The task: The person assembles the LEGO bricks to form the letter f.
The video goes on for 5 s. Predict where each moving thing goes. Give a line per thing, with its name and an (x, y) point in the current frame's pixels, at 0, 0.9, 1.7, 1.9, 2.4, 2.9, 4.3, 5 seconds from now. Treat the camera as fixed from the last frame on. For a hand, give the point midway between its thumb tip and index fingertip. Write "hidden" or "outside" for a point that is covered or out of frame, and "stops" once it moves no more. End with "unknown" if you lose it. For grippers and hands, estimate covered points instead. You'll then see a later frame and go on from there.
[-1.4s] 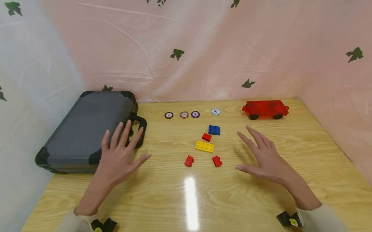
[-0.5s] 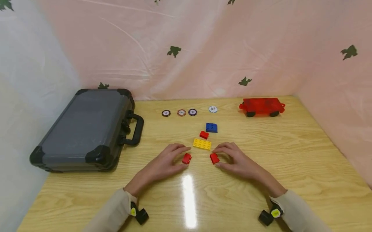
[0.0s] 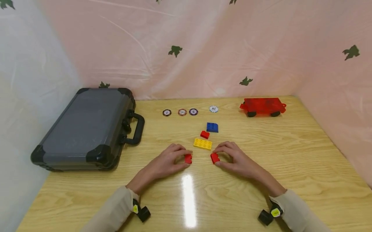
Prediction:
small red LEGO brick: (188, 159) (195, 157) (197, 157) stops
small red LEGO brick: (215, 158) (216, 157) (213, 157) (212, 156) (206, 156) (203, 155) (199, 154) (199, 154)
right hand: (216, 159) (216, 158) (214, 158) (212, 158) (206, 158) (203, 157) (197, 155) (198, 157)

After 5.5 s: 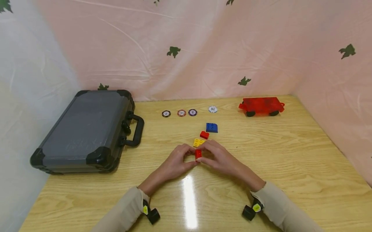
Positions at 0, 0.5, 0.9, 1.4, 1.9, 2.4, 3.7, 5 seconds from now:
right hand: (197, 156) (197, 156) (196, 157) (197, 157) (197, 157) (197, 156) (209, 145) (208, 145)

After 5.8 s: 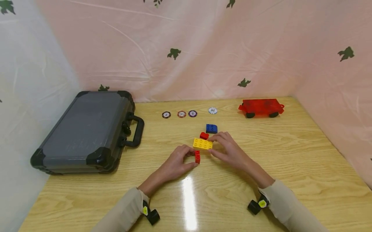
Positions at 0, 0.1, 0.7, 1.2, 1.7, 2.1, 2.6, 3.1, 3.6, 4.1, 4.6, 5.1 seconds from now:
long yellow LEGO brick: (203, 144) (202, 144) (201, 149) (200, 152) stops
right hand: (209, 147) (208, 147) (207, 152) (207, 154) (207, 155) (207, 155) (206, 155) (205, 155) (204, 155) (206, 151) (208, 139) (207, 139)

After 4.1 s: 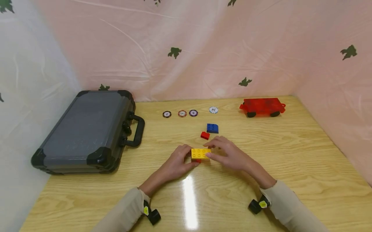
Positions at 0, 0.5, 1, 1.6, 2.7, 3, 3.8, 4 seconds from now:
small red LEGO brick: (205, 135) (205, 135) (205, 136) (204, 136) (206, 138) (206, 139) (203, 143) (203, 145)
right hand: (207, 151) (209, 139) (207, 138) (205, 136) (206, 140) (206, 141) (204, 145) (203, 147)

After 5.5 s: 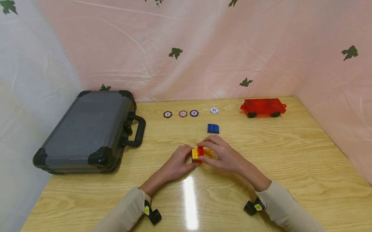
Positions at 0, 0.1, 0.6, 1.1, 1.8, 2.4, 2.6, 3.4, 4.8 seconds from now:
right hand: (200, 152) (200, 152) (200, 152) (200, 152) (199, 152) (199, 153) (200, 153) (200, 152) (214, 128)

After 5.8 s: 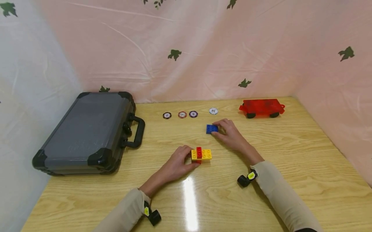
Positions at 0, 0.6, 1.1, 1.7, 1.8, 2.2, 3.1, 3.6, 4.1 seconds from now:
blue LEGO brick: (212, 129) (211, 129) (210, 135) (207, 140) (207, 141) (205, 146) (204, 149) stops
right hand: (213, 129) (212, 130) (211, 135) (209, 142) (209, 142) (207, 147) (206, 151) stops

